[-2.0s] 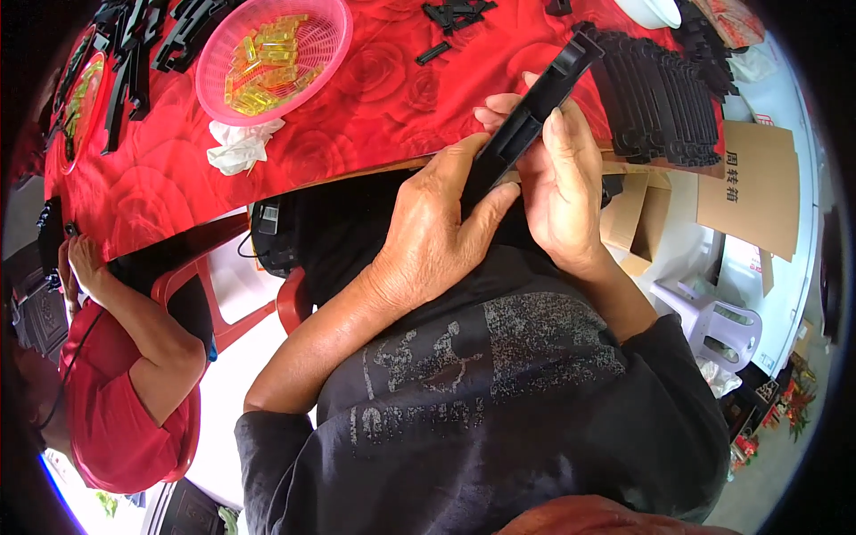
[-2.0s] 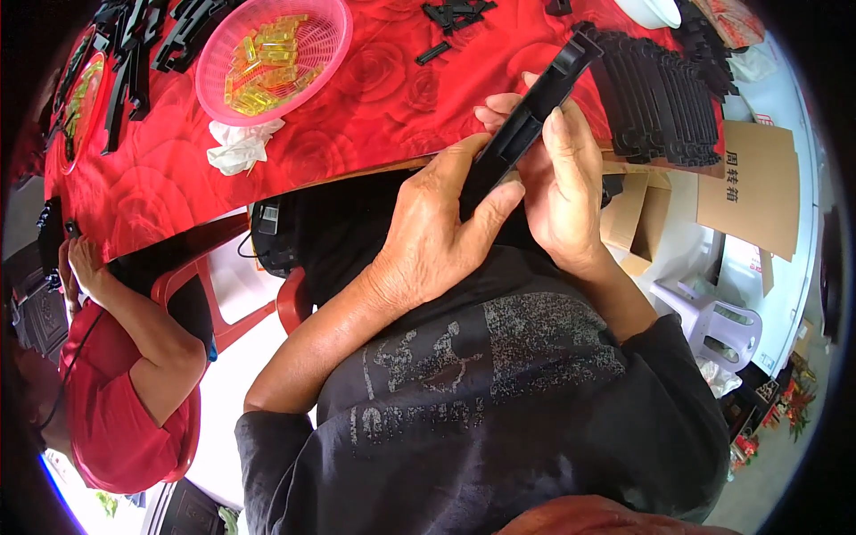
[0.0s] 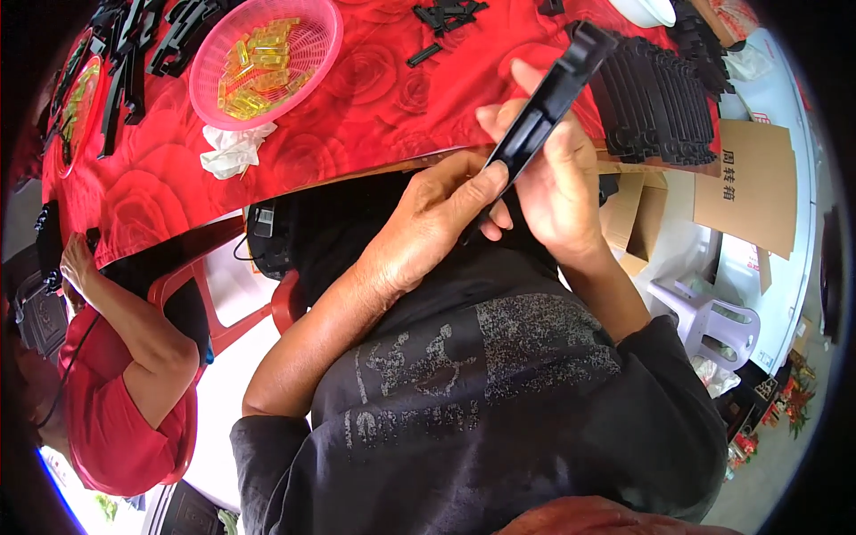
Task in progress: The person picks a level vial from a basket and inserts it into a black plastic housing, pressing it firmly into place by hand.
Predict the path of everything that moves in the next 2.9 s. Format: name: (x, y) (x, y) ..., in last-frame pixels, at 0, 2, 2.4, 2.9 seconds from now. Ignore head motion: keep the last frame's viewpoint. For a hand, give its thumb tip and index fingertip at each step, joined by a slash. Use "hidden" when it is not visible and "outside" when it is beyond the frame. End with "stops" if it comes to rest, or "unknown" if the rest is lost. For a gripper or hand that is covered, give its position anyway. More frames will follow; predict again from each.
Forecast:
black plastic housing: (534, 127) (531, 110) (655, 81) (652, 70)
left hand: (498, 164)/(510, 185) (536, 201)/(534, 128) (543, 187)/(547, 137) (518, 195)/(523, 161)
right hand: (569, 128)/(512, 75) (542, 98)/(520, 101) (649, 67)/(644, 54) (645, 61)/(655, 51)

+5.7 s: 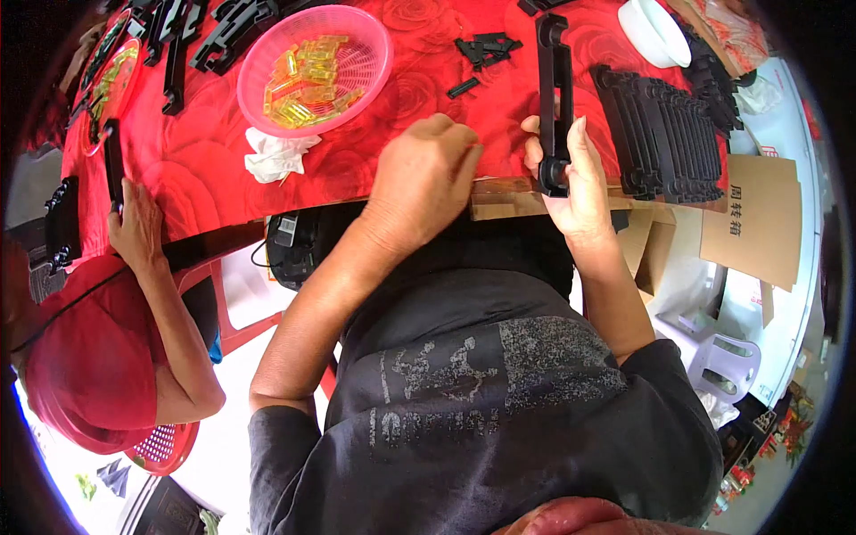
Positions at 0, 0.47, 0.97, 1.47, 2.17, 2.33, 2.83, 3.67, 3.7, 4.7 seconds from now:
black plastic housing: (554, 104) (524, 125) (536, 130) (527, 119) (461, 133) (452, 133) (446, 99) (456, 136) (455, 139) (480, 155)
yellow level vial: hidden hidden hidden (341, 27) (462, 129) (458, 120) (447, 94) (458, 139) (456, 140) (485, 153)
left hand: (478, 187)/(477, 173) (295, 82)/(293, 72) (339, 92)/(328, 87) (343, 53)/(328, 54) (443, 122)/(448, 114) (438, 122)/(444, 112) (446, 122)/(418, 75) (404, 162)/(425, 125) (401, 162)/(422, 128) (448, 175)/(438, 159)
right hand: (577, 92)/(554, 77) (554, 135)/(515, 122) (553, 145)/(529, 122) (542, 132)/(522, 112) (481, 133)/(461, 127) (471, 130)/(451, 127) (469, 115)/(451, 108) (508, 119)/(463, 117) (515, 120)/(462, 119) (540, 153)/(505, 145)

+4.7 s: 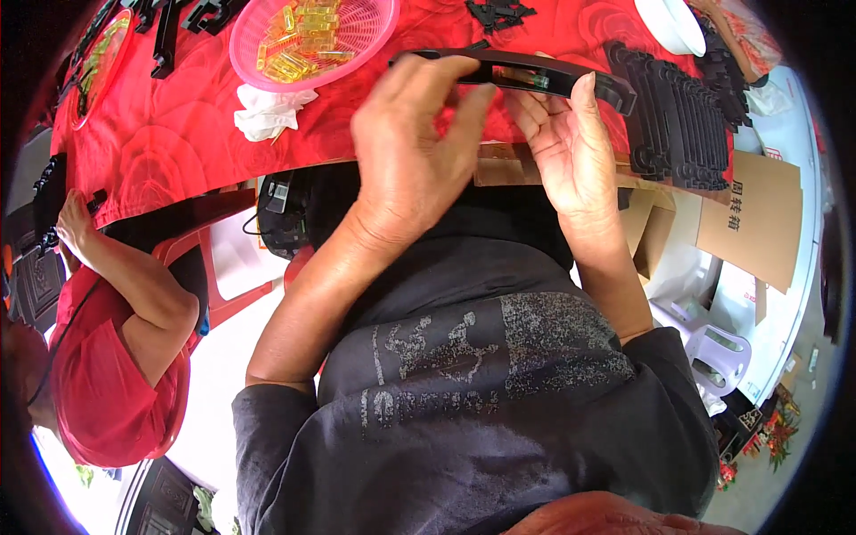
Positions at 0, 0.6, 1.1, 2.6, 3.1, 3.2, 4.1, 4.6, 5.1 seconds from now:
black plastic housing: (519, 72) (511, 62) (498, 64) (482, 81) (494, 81) (494, 81) (499, 82) (504, 80) (514, 77)
yellow level vial: (520, 76) (501, 66) (494, 72) (481, 84) (490, 87) (491, 87) (480, 95) (485, 93) (486, 91)
left hand: (479, 91)/(468, 68) (516, 95)/(470, 57) (513, 106)/(464, 58) (471, 111)/(454, 75) (501, 129)/(459, 71) (502, 129)/(459, 71) (496, 130)/(449, 77) (505, 127)/(457, 70) (507, 129)/(461, 68)
right hand: (590, 79)/(544, 70) (637, 115)/(536, 63) (653, 120)/(542, 54) (602, 104)/(515, 63) (624, 134)/(529, 54) (625, 135)/(529, 54) (620, 157)/(544, 69) (624, 169)/(552, 69) (635, 167)/(561, 69)

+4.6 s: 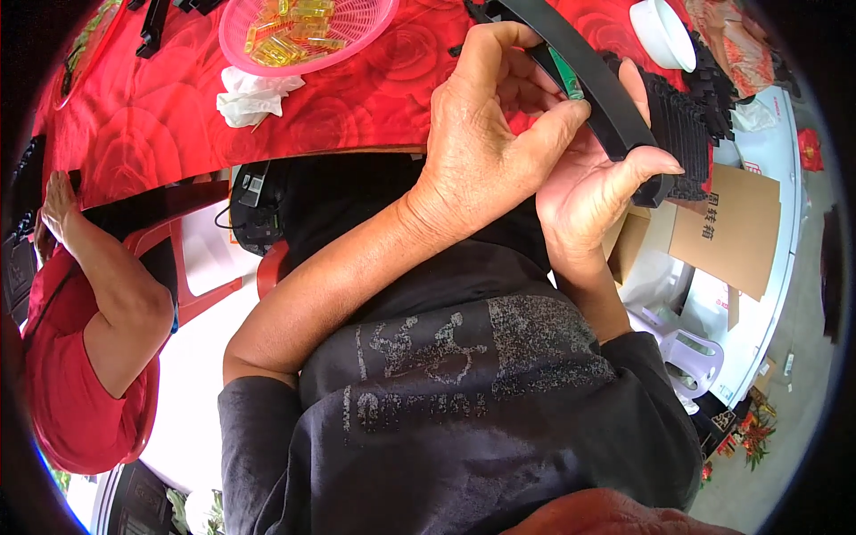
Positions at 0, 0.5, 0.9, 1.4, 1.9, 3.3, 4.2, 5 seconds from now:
black plastic housing: (583, 66) (590, 66) (592, 63) (611, 76) (650, 118) (688, 193) (687, 194) (649, 155)
yellow level vial: (567, 74) (568, 72) (576, 73) (599, 85) (638, 131) (675, 210) (681, 196) (648, 173)
left hand: (580, 113)/(541, 44) (583, 116)/(545, 43) (588, 114)/(554, 44) (610, 131)/(571, 52) (641, 185)/(612, 94) (654, 205)/(670, 182) (635, 199)/(656, 168) (657, 153)/(631, 167)
right hand: (691, 173)/(616, 66) (694, 172)/(621, 68) (696, 160)/(622, 67) (714, 177)/(636, 76) (738, 246)/(673, 112) (750, 300)/(698, 159) (754, 314)/(709, 172) (737, 297)/(685, 142)

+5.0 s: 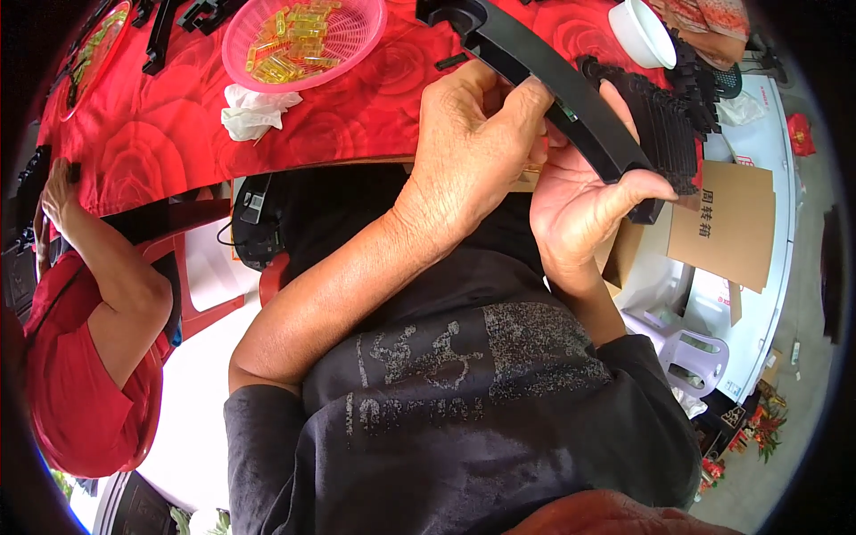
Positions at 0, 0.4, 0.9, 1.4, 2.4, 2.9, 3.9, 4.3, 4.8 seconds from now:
black plastic housing: (555, 91) (547, 82) (511, 100) (453, 98) (444, 101) (447, 93) (478, 72) (527, 51) (524, 52)
yellow level vial: (558, 104) (544, 90) (488, 90) (444, 94) (438, 98) (441, 88) (476, 67) (526, 47) (520, 50)
left hand: (549, 81)/(542, 102) (532, 63)/(533, 92) (497, 83)/(498, 105) (442, 105)/(438, 122) (435, 112)/(422, 122) (441, 107)/(425, 111) (530, 151)/(472, 75) (571, 129)/(521, 56) (562, 133)/(518, 58)
right hand: (675, 195)/(600, 85) (639, 247)/(587, 71) (610, 216)/(553, 86) (470, 144)/(477, 86) (467, 145)/(465, 95) (461, 128)/(458, 82) (489, 107)/(494, 72) (538, 85)/(536, 52) (537, 81)/(525, 54)

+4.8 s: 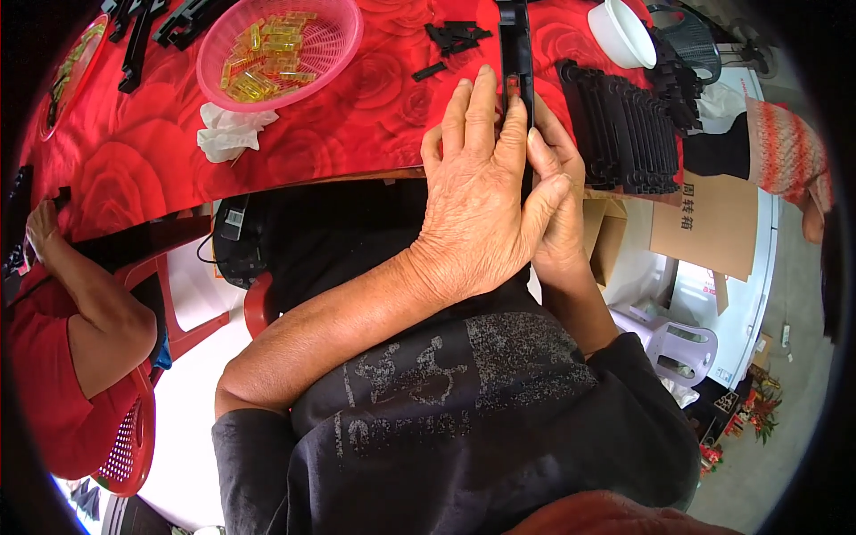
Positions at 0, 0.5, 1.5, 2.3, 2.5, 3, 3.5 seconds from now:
black plastic housing: (518, 91) (525, 107) (533, 139) (550, 151) (547, 153) (546, 151) (551, 146)
yellow level vial: (514, 88) (521, 106) hidden hidden hidden hidden hidden
left hand: (557, 186)/(511, 98) (536, 171)/(522, 113) (523, 140)/(521, 129) (541, 196)/(549, 146) (537, 198)/(546, 149) (529, 204)/(540, 153) (532, 200)/(542, 141)
right hand: (532, 129)/(517, 89) (539, 147)/(529, 108) (568, 139)/(527, 109) (589, 136)/(551, 123) (586, 138)/(549, 125) stops

